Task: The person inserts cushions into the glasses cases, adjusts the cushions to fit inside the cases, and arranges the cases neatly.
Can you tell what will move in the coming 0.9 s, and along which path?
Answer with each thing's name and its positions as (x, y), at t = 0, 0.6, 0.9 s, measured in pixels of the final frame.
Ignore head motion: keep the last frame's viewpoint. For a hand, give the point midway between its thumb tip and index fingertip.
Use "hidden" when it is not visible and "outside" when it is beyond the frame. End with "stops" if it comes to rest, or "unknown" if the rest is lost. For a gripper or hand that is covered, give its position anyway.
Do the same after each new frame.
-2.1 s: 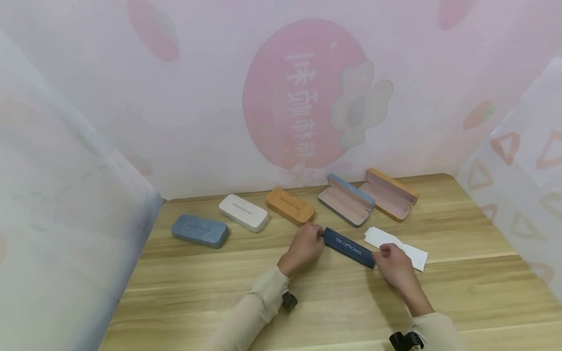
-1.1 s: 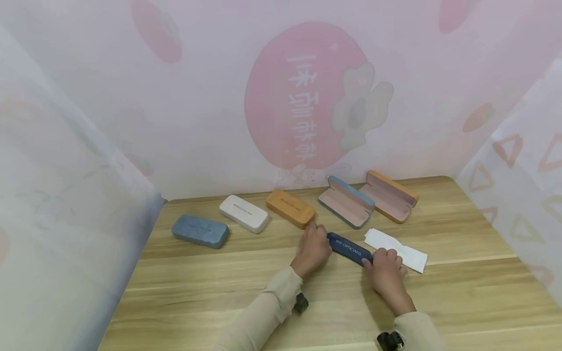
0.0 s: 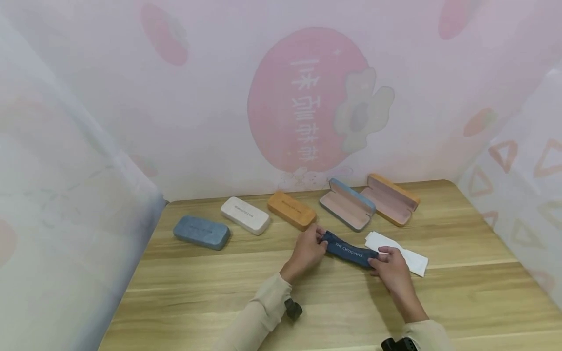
navy blue cloth with white lettering: (349, 252) (347, 241) (345, 232)
left hand: (315, 237) (315, 223) (311, 216)
right hand: (362, 253) (357, 246) (356, 239)

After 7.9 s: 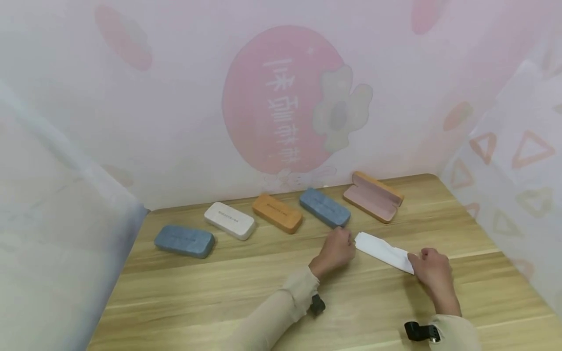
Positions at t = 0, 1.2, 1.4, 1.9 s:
white folded cloth: (385, 252) (388, 249) (387, 249) (385, 240)
left hand: (337, 244) (345, 238) (347, 236) (346, 225)

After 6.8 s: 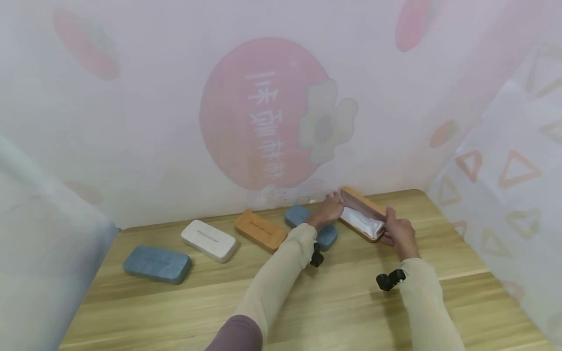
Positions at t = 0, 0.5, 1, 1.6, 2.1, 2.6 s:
left hand: (327, 194) (329, 196) (329, 196) (322, 200) (321, 207) unknown
right hand: (378, 216) (377, 217) (375, 217) (371, 219) (370, 224) (371, 224)

